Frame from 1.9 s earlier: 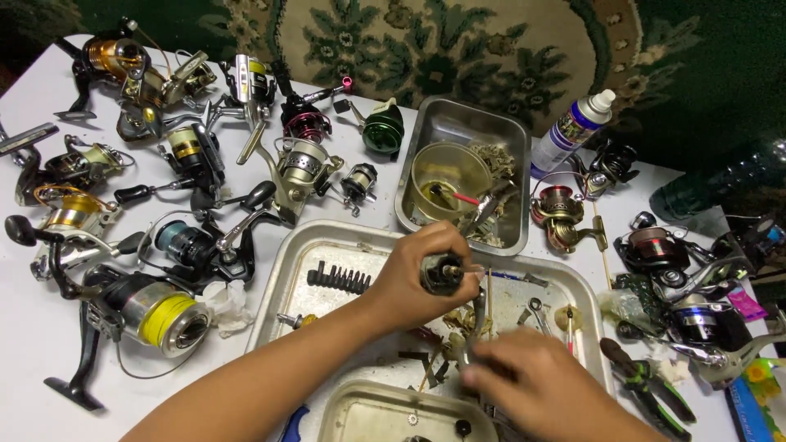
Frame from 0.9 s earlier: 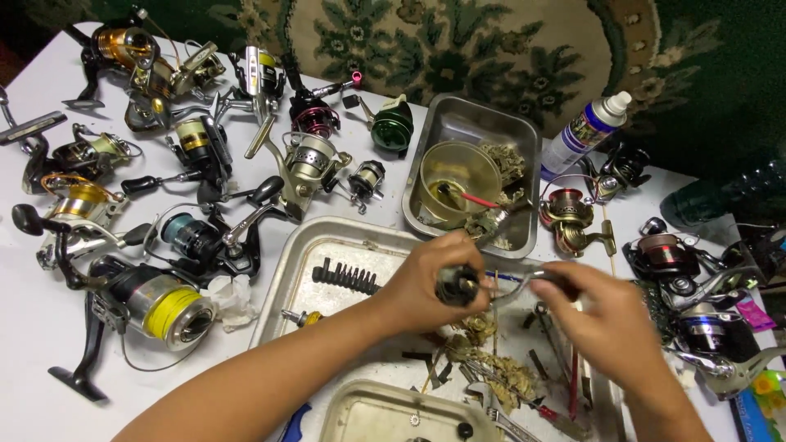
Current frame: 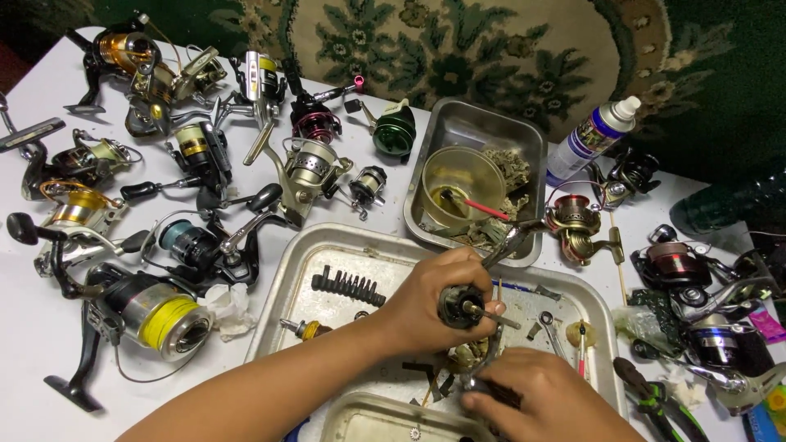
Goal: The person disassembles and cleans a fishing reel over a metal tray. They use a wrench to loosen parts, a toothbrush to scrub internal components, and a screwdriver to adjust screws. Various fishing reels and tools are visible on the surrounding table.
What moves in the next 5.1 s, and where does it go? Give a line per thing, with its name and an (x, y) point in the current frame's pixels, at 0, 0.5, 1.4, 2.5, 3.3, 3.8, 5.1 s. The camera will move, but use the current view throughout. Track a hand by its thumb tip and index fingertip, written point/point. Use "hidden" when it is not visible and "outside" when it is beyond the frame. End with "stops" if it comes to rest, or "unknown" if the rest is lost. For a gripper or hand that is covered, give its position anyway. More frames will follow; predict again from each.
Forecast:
partly disassembled fishing reel with crank handle: (462, 304) (464, 310) (478, 320) (484, 324) (485, 328) (486, 327) (456, 280)
left hand: (493, 318)/(483, 303) (494, 325)/(490, 309) (492, 344)/(493, 312) (487, 346)/(498, 317) (487, 350)/(499, 322) (489, 353)/(499, 321) (479, 293)/(479, 263)
right hand: (462, 401)/(475, 403) (525, 328)/(528, 301) (534, 369)/(548, 318) (508, 332)/(515, 326) (508, 331)/(523, 335) (528, 326)/(526, 335) (498, 283)/(485, 275)

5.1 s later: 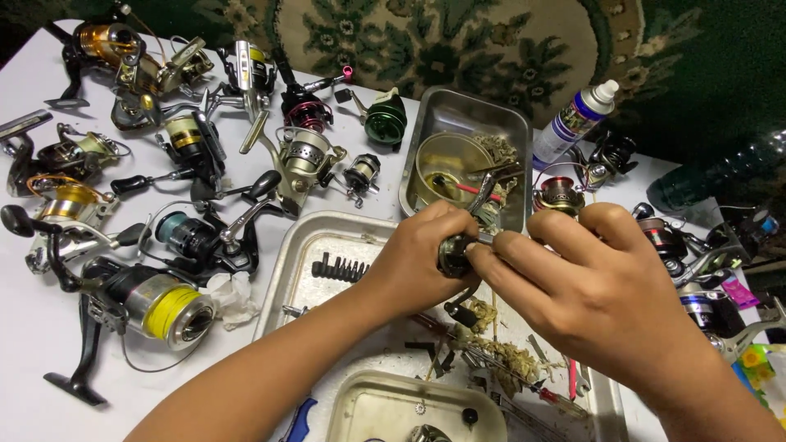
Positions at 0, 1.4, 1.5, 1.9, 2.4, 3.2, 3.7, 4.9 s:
partly disassembled fishing reel with crank handle: (456, 255) (456, 256) (456, 256) (458, 259) (457, 259) (443, 246) (444, 254) (451, 258)
left hand: (476, 270)/(475, 241) (482, 271)/(473, 247) (482, 271)/(472, 250) (482, 278)/(475, 250) (487, 282)/(474, 253) (484, 244)/(465, 251) (486, 253)/(468, 254) (493, 264)/(480, 258)
right hand: (498, 251)/(485, 246) (491, 243)/(489, 235) (490, 239)/(495, 238) (499, 236)/(502, 245) (492, 247)/(492, 245) (533, 252)/(521, 249) (529, 252)/(518, 255) (516, 271)/(500, 264)

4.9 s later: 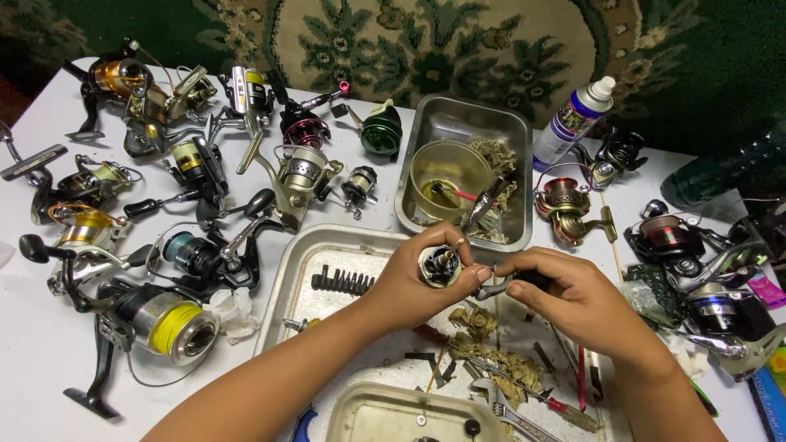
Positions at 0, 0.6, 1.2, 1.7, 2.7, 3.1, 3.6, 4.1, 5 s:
partly disassembled fishing reel with crank handle: (441, 265) (458, 285) (455, 284) (455, 282) (434, 255) (425, 255) (432, 261) (434, 267) (441, 267)
left hand: (479, 270)/(467, 264) (491, 304)/(479, 280) (489, 306)/(479, 285) (487, 305)/(482, 280) (474, 253)/(457, 255) (466, 251)/(449, 253) (473, 259)/(455, 265) (472, 270)/(456, 268) (478, 271)/(461, 270)
right hand: (509, 276)/(493, 269) (485, 294)/(477, 264) (481, 292)/(475, 283) (481, 277)/(486, 280) (513, 270)/(499, 263) (510, 266)/(500, 258) (541, 265)/(542, 245) (555, 259)/(540, 258) (484, 306)/(475, 299)

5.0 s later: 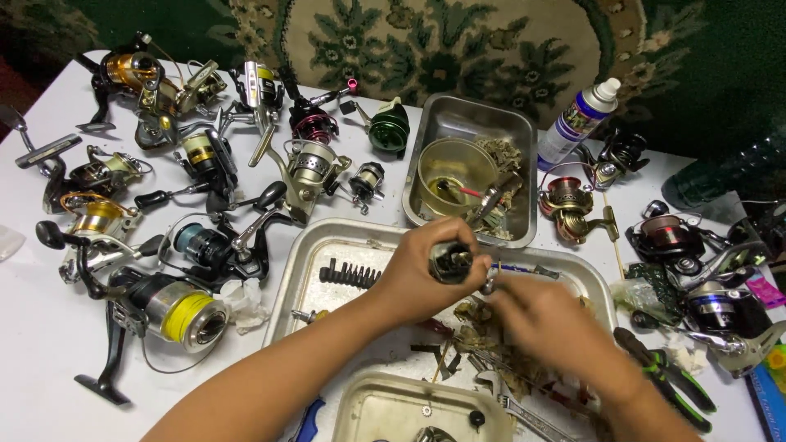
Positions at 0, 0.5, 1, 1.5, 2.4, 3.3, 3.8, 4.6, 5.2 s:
partly disassembled fishing reel with crank handle: (450, 262) (448, 260) (447, 263) (451, 256) (439, 250) (428, 236) (448, 252) (453, 257) (456, 256)
left hand: (487, 265)/(471, 264) (486, 262)/(471, 262) (486, 264)/(474, 266) (484, 261)/(472, 259) (488, 250)/(466, 254) (471, 230)/(450, 238) (491, 251)/(468, 256) (486, 268)/(475, 271) (493, 267)/(471, 273)
right hand: (490, 301)/(481, 295) (501, 303)/(491, 309) (551, 270)/(538, 263) (557, 319)/(534, 300) (480, 349)/(491, 341) (490, 329)/(485, 327) (496, 374)/(491, 357) (515, 302)/(516, 292) (479, 360)/(511, 366)

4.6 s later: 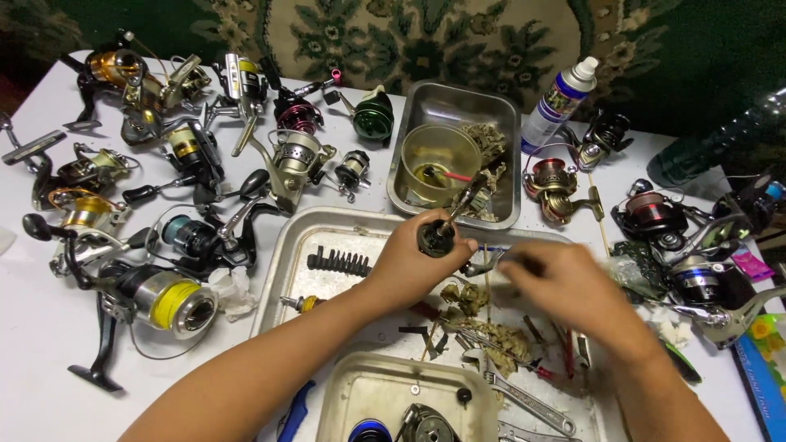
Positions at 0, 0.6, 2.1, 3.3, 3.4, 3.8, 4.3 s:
partly disassembled fishing reel with crank handle: (436, 237) (439, 236) (433, 243) (438, 263) (437, 256) (442, 261) (447, 264)
left hand: (467, 245)/(456, 248) (474, 244)/(453, 250) (470, 242)/(454, 241) (480, 259)/(461, 260) (478, 255)/(458, 255) (476, 261)/(462, 256) (478, 265)/(464, 259)
right hand: (498, 279)/(500, 270) (464, 336)/(495, 342) (499, 336)/(504, 355) (470, 332)/(484, 344) (505, 268)/(508, 281) (483, 309)/(488, 319) (467, 351)/(495, 358)

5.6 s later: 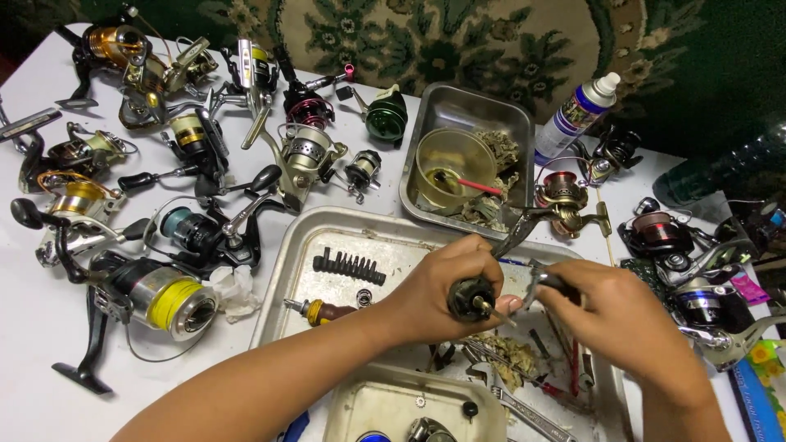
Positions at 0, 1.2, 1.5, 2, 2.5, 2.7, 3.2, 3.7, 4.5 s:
partly disassembled fishing reel with crank handle: (472, 298) (465, 285) (462, 276) (454, 258) (452, 253) (457, 264) (449, 255) (446, 247) (448, 241)
left hand: (515, 311)/(495, 295) (509, 293)/(490, 282) (499, 291)/(488, 275) (493, 261)/(478, 260) (494, 254)/(476, 257) (498, 270)/(480, 267) (493, 256)/(473, 259) (490, 248)/(471, 251) (488, 240)/(467, 244)
right hand: (541, 291)/(539, 283) (478, 380)/(520, 388) (571, 290)/(562, 312) (581, 296)/(561, 329) (550, 343)/(533, 339) (505, 300)/(512, 330) (553, 267)/(549, 285) (539, 334)/(517, 317) (550, 321)/(528, 321)

